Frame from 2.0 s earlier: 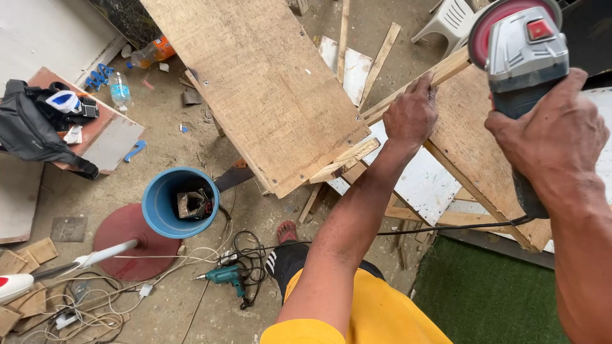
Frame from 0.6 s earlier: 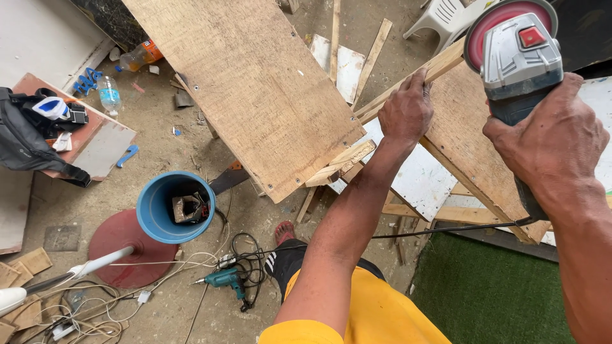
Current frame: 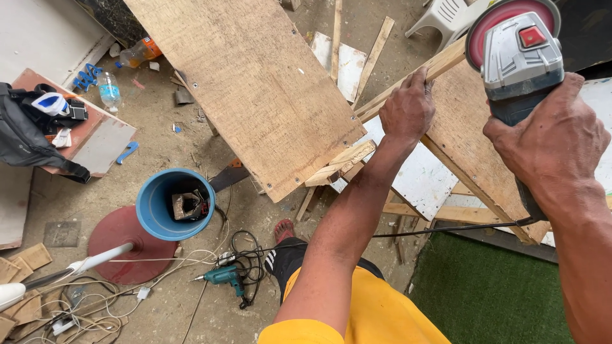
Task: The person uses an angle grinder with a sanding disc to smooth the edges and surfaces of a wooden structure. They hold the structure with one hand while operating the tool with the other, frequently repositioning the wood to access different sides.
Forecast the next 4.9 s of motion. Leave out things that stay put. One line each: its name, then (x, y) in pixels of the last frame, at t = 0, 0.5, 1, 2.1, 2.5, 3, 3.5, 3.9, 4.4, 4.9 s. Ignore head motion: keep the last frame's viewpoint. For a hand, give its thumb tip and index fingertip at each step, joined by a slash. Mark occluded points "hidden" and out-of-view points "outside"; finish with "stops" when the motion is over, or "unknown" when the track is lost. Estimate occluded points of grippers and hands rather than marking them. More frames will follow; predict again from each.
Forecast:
angle grinder with red sanding disc: (525, 91) (522, 78) (523, 80) (523, 83) (534, 84) (539, 83) (516, 87) stops
wooden rack with brown and white shelves: (466, 141) (466, 143) (467, 148) (470, 149) (471, 153) (468, 150) (466, 152) (460, 153) (459, 150) (461, 147)
left hand: (427, 93)/(422, 66) (433, 91)/(423, 69) (434, 94)/(424, 70) (432, 100)/(424, 75) (432, 106)/(425, 78) (433, 106)/(421, 79) (428, 102)/(420, 75) (420, 111)/(416, 81) (426, 106)/(417, 80) (424, 104)/(415, 78)
right hand: (486, 121)/(569, 82) (490, 108)/(548, 64) (492, 107)/(550, 75) (488, 109)/(544, 67) (489, 102)/(531, 83) (497, 97)/(560, 73) (484, 107)/(550, 79) (480, 111)/(546, 80) (480, 104)/(539, 77) (481, 110)/(535, 82)

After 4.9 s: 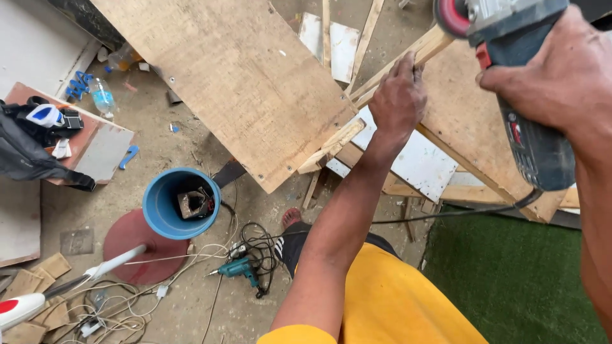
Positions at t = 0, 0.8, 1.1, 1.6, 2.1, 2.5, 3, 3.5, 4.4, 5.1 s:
angle grinder with red sanding disc: (521, 46) (525, 42) (519, 52) (507, 47) (515, 41) (519, 41) (516, 40) (524, 36) (514, 38) (522, 45)
wooden rack with brown and white shelves: (464, 119) (464, 120) (462, 121) (458, 110) stops
left hand: (421, 77)/(409, 50) (411, 86)/(406, 54) (417, 68)/(410, 45) (422, 64)/(414, 39) (423, 54)/(413, 33) (425, 49)/(416, 34) (424, 53)/(414, 32) (428, 48)/(418, 30) (424, 50)/(414, 34) (421, 54)/(413, 29)
right hand: (481, 77)/(539, 40) (487, 72)/(559, 39) (480, 80)/(573, 22) (474, 76)/(553, 20) (484, 72)/(562, 23) (484, 71)/(558, 30) (484, 69)/(548, 34) (494, 63)/(540, 53) (485, 55)/(531, 48) (490, 56)/(522, 59)

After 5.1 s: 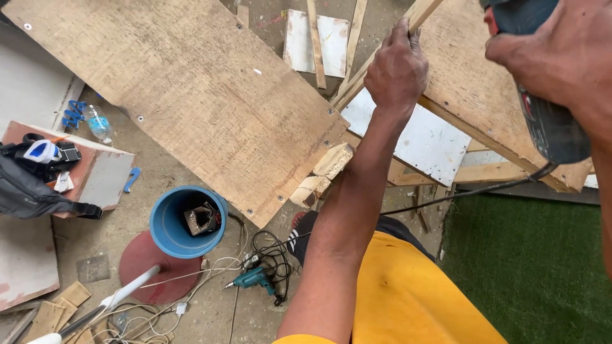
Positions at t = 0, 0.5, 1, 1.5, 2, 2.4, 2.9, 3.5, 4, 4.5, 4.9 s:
angle grinder with red sanding disc: (528, 21) (544, 14) outside (478, 215) (438, 214) (465, 195) (532, 194) (605, 187) (607, 164) outside (604, 161)
wooden rack with brown and white shelves: (464, 96) (467, 96) (461, 89) (452, 72) (407, 69) (445, 34) (537, 21) (570, 43) (563, 50) (557, 43) (573, 47)
left hand: (413, 44)/(402, 17) (415, 44)/(403, 23) (409, 13)/(404, 14) outside outside outside (464, 14)/outside (511, 98)/(473, 54) (525, 142)/(475, 98) (518, 141)/(475, 95) (530, 139)/(488, 93)
right hand: (491, 38)/(530, 37) (495, 11)/(529, 11) (585, 150)/outside (478, 240)/(478, 199) (452, 234)/(435, 200) (475, 222)/(466, 188) (519, 220)/(529, 200) (576, 200)/(583, 177) (578, 179)/(581, 155) (576, 186)/(586, 166) (578, 179)/(581, 157)

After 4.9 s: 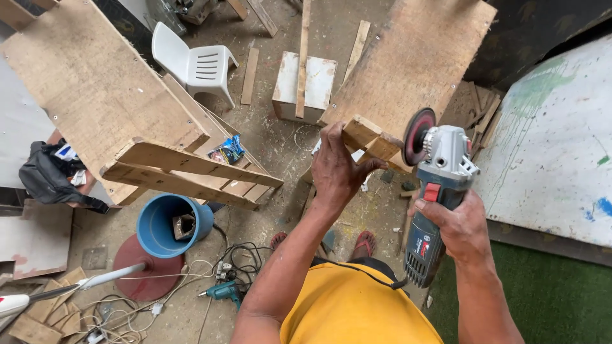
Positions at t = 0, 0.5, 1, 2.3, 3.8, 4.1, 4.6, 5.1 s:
angle grinder with red sanding disc: (440, 189) (447, 193) (444, 196) (464, 203) (401, 286) (372, 289) (362, 293) (363, 301)
wooden rack with brown and white shelves: (406, 86) (412, 82) (412, 82) (404, 81) (354, 122) (342, 120) (338, 122) (338, 129)
left hand: (387, 166)/(344, 122) (390, 169)/(346, 127) (388, 169)/(344, 131) (392, 164)/(352, 127) (323, 194)/(306, 176) (311, 197)/(294, 178) (305, 203)/(292, 181) (298, 208)/(290, 190)
right hand: (415, 204)/(425, 185) (417, 210)/(427, 190) (415, 211)/(425, 185) (441, 217)/(446, 208) (371, 294)/(400, 266) (342, 299)/(382, 271) (336, 306)/(377, 278) (336, 314)/(380, 276)

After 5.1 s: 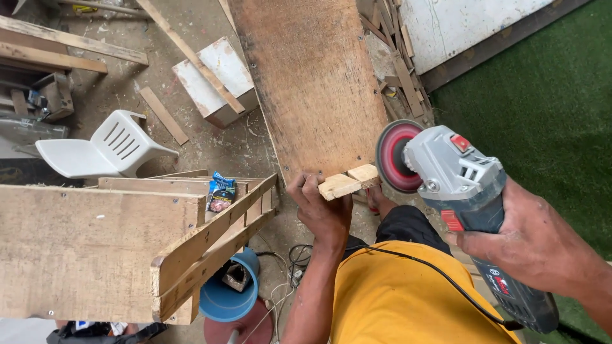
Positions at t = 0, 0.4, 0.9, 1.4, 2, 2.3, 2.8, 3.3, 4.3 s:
angle grinder with red sanding disc: (471, 210) (481, 215) (473, 225) (458, 215) (446, 207) (474, 195) (518, 189) (543, 157) (578, 135)
wooden rack with brown and white shelves: (311, 91) (312, 90) (311, 94) (307, 90) (296, 81) (306, 42) outside outside (360, 27)
left hand: (336, 187)/(321, 179) (339, 188)/(325, 183) (338, 195)/(327, 188) (334, 191)/(321, 185) (321, 180)/(309, 178) (312, 70)/(273, 71) outside outside (420, 84)/(424, 58)
right hand: (462, 240)/(461, 179) (465, 243)/(470, 187) (453, 252)/(461, 182) (443, 241)/(441, 192) (431, 233)/(435, 182) (456, 214)/(461, 198) (502, 195)/(499, 178) (525, 172)/(517, 167) (558, 150)/(551, 136)

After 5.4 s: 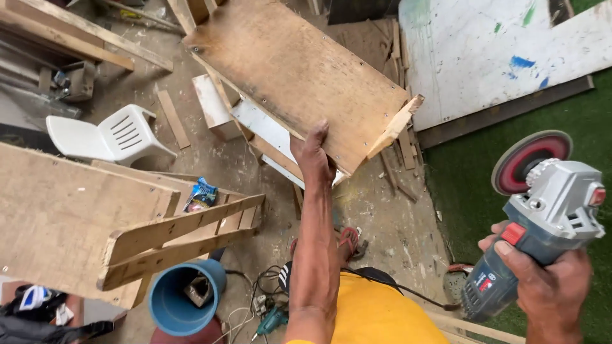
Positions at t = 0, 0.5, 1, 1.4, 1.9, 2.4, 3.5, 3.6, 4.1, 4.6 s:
angle grinder with red sanding disc: (534, 234) (487, 233) (484, 194) (461, 187) (469, 184) (474, 175) (473, 167) (471, 168) (471, 170) (473, 173)
wooden rack with brown and white shelves: (296, 96) (290, 118) (288, 107) (284, 111) (284, 118) (278, 116) (271, 118) (276, 116) stops
left hand: (325, 122)/(310, 118) (326, 139)/(316, 128) (335, 118)/(315, 112) (333, 123)/(334, 126) (325, 125)/(303, 113) (324, 123)/(304, 114) (320, 125)/(304, 114) (322, 123)/(303, 112) (326, 120)/(309, 112) (327, 124)/(308, 114)
right hand: (501, 243)/(508, 226) (448, 248)/(489, 210) (443, 210)/(497, 182) (424, 205)/(471, 172) (434, 201)/(490, 175) (440, 195)/(503, 163) (437, 188)/(509, 148) (434, 187)/(503, 151) (439, 190)/(505, 153) (437, 192)/(481, 151)

